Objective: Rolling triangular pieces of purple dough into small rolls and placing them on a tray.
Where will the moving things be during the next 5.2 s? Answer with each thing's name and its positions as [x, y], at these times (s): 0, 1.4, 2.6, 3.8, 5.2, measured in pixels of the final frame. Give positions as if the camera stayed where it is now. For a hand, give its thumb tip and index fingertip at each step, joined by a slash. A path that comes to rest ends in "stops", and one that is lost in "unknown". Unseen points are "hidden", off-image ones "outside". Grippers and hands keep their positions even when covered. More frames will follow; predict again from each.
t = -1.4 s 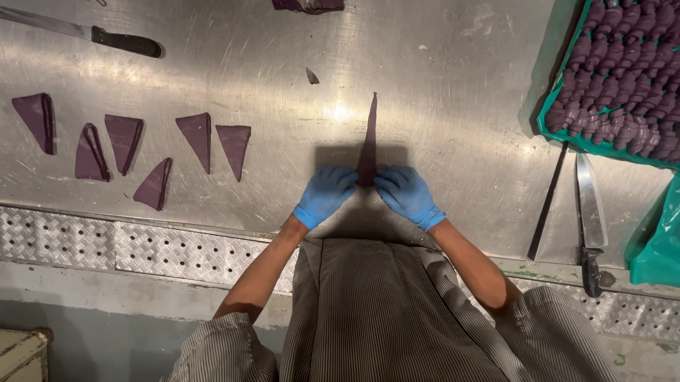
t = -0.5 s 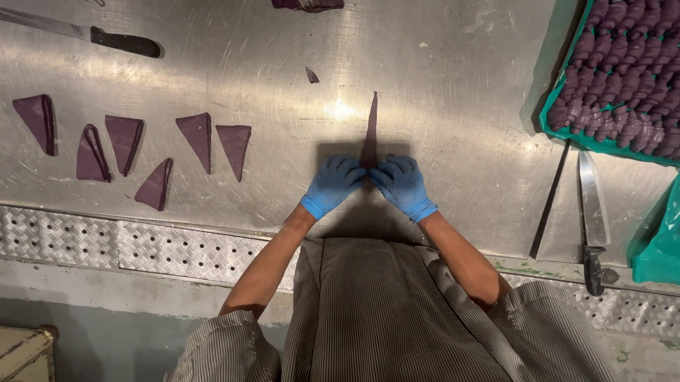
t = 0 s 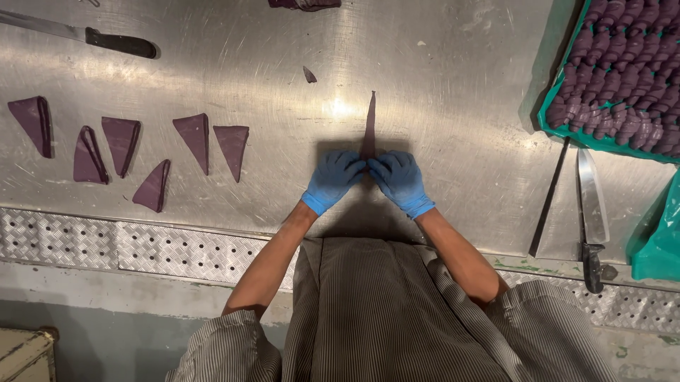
purple dough piece: [368, 146] [384, 129] [441, 141] [547, 129] outside
left hand: [362, 177]/[362, 161] [377, 131]/[382, 124] [434, 145]/[445, 128] [547, 135]/[547, 115] [490, 69]/[470, 34]
right hand: [373, 173]/[372, 159] [374, 144]/[385, 105] [456, 148]/[462, 100] [564, 131]/[572, 88] outside

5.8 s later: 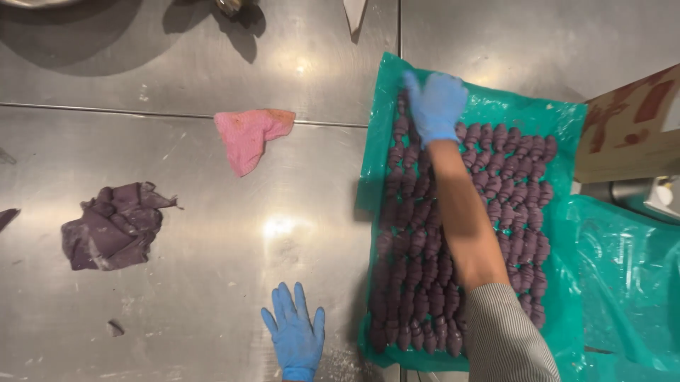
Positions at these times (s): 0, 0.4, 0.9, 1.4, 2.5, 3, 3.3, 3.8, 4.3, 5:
left hand: [320, 309]/[294, 285] [266, 337]/[262, 310] outside/[92, 377] outside/[97, 378] outside outside outside outside outside outside
right hand: [407, 79]/[434, 82] [352, 304]/[346, 307] [316, 364]/[316, 349] outside outside [248, 376]/[247, 363] [240, 379]/[238, 373] [252, 302]/[249, 303] [267, 313]/[268, 292] outside

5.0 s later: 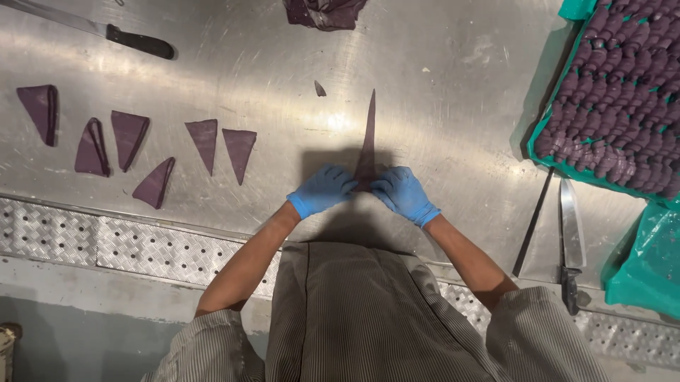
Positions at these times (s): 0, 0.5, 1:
left hand: [348, 198]/[354, 186] [355, 183]/[354, 174] [355, 189]/[355, 181]

